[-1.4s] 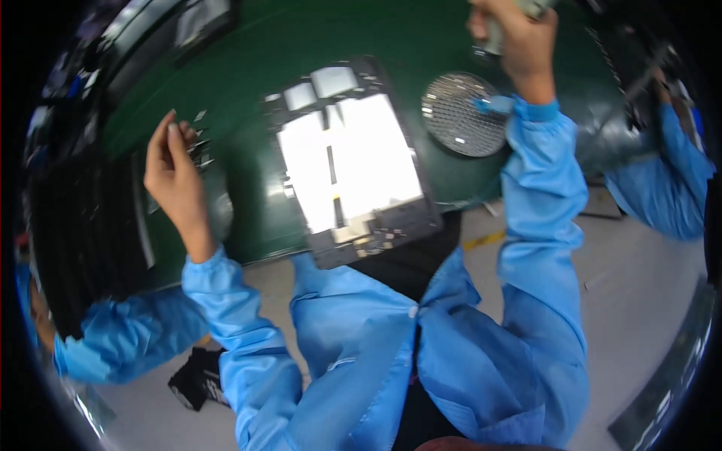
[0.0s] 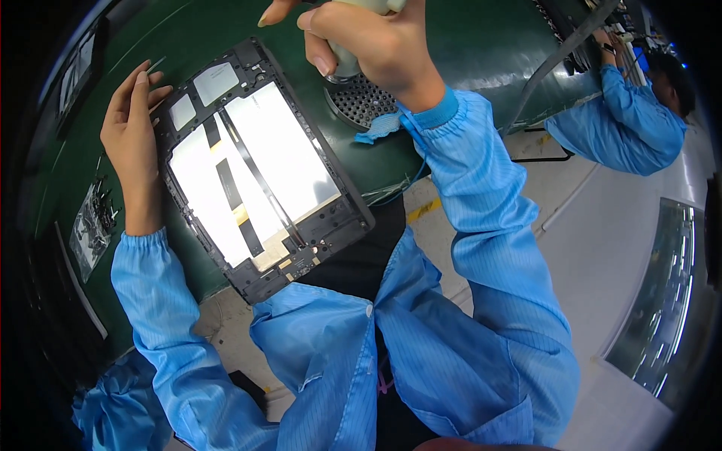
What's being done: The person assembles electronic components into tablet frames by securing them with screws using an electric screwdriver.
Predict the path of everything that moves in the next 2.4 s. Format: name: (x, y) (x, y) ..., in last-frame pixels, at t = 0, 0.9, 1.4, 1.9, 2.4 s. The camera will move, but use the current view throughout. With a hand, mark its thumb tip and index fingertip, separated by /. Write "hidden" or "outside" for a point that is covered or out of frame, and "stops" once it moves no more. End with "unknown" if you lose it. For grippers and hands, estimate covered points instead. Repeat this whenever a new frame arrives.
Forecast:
electric screwdriver: (353, 34) (356, 18) (355, 13) (156, 66) (118, 114)
small thin electronic component: (156, 64) (157, 64) (169, 72) (174, 106) (178, 109)
black tablet frame with silver panel: (259, 175) (259, 175) (269, 185) (276, 187) (277, 185)
left hand: (142, 77)/(146, 66) (144, 76)/(148, 66) (154, 85)/(162, 75) (160, 121)/(170, 104) (164, 123)/(170, 109)
right hand: (304, 20)/outside (291, 24)/(281, 22) (290, 10)/outside unknown

